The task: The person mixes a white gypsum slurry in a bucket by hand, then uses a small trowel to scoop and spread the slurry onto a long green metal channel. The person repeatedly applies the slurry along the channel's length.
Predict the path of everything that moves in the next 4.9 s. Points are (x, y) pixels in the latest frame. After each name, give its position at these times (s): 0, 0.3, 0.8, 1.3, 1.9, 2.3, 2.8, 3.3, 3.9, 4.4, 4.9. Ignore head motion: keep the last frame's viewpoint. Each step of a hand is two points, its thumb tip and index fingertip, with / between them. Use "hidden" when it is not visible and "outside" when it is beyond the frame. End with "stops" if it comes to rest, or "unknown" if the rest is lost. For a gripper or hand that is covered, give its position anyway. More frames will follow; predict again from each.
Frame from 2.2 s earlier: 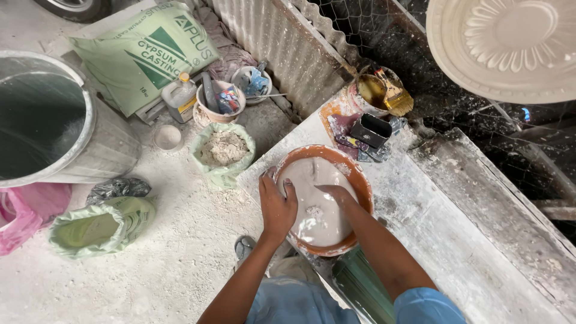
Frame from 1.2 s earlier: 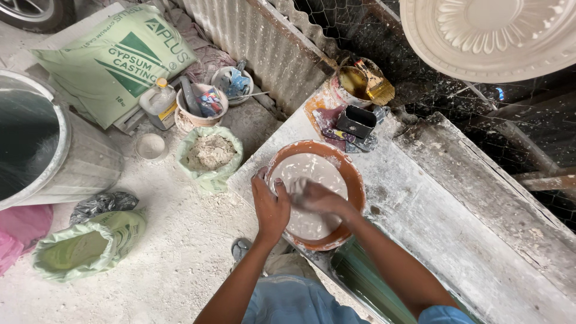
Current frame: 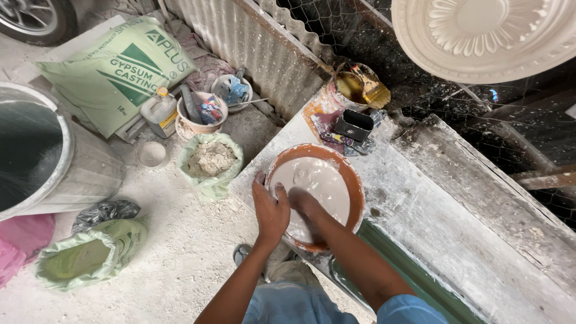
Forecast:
orange plastic mixing bucket: (314, 197) (314, 198) (314, 198) (314, 200) (323, 198) (326, 198) stops
right hand: (285, 199)/(283, 201) (290, 209)/(292, 208) (306, 207)/(310, 208) (304, 193)/(303, 199) (295, 205)/(296, 206) (302, 200)/(301, 199) (289, 204)/(292, 206) (303, 193)/(305, 191) (306, 203)/(306, 199) (312, 205)/(313, 201) (304, 198)/(301, 191)

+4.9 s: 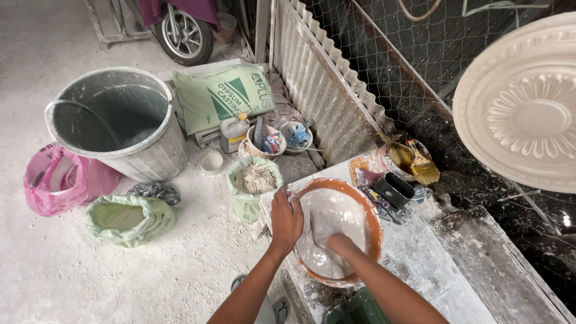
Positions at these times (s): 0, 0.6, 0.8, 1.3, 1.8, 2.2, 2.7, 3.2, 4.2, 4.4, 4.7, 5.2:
right hand: (316, 237)/(317, 230) (314, 248)/(313, 238) (308, 241)/(307, 230) (320, 255)/(324, 255) (311, 248)/(311, 250) (311, 246)/(314, 241) (319, 248)/(318, 245) (306, 237)/(304, 232) (313, 234)/(313, 230) (314, 248)/(313, 245) (311, 246)/(310, 242) (311, 250)/(311, 248)

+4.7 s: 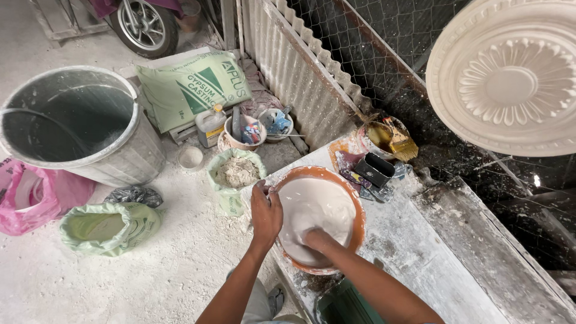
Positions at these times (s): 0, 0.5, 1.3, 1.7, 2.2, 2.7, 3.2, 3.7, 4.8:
orange plastic mixing bucket: (317, 220) (318, 220) (318, 219) (314, 217) (306, 217) (302, 219) (299, 216) stops
left hand: (272, 189)/(264, 182) (273, 190)/(264, 181) (274, 188)/(266, 182) (271, 188)/(264, 180) (266, 187)/(259, 179) (264, 191)/(259, 182) (261, 187)/(259, 182) stops
right hand: (298, 234)/(297, 231) (300, 238)/(300, 236) (306, 236)/(308, 235) (295, 233)/(296, 231) (289, 242)/(291, 241) (285, 224)/(288, 222) (290, 244)/(294, 245) (286, 226)/(290, 226) (283, 246)/(288, 249)

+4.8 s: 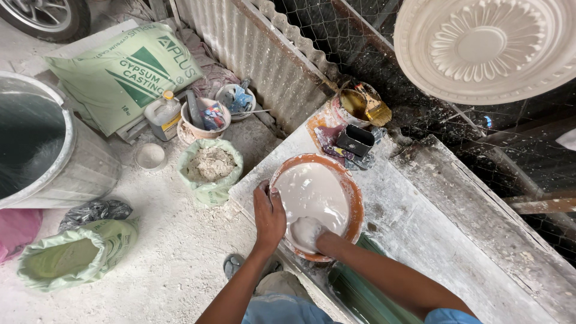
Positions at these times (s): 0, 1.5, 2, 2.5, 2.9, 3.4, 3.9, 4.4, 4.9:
right hand: (297, 235)/(301, 235) (297, 232)/(300, 227) (297, 219)/(299, 214) (300, 237)/(302, 234) (298, 215)/(298, 213) (295, 229)/(294, 228) (295, 230)/(294, 230) (295, 213)/(289, 204) (297, 236)/(294, 228)

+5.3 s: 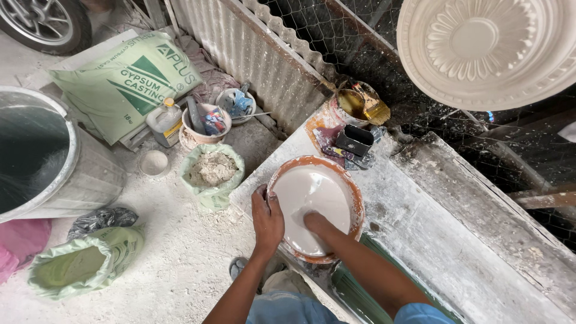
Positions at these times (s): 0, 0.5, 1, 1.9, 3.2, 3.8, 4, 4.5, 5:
right hand: (294, 222)/(294, 214) (293, 230)/(294, 223) (307, 242)/(313, 241) (296, 239)/(299, 240) (312, 246)/(311, 243) (302, 219)/(295, 210) (303, 234)/(299, 225) (309, 218)/(309, 199) (293, 240)/(297, 231)

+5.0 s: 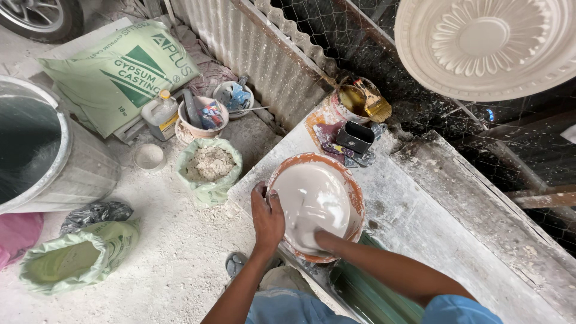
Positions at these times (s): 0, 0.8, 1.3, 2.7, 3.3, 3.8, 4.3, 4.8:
right hand: (292, 238)/(296, 229) (303, 231)/(300, 223) (291, 228)/(287, 220) (297, 223)/(296, 215) (296, 232)/(295, 225) (323, 239)/(326, 237) (302, 216)/(302, 210) (289, 236)/(288, 224)

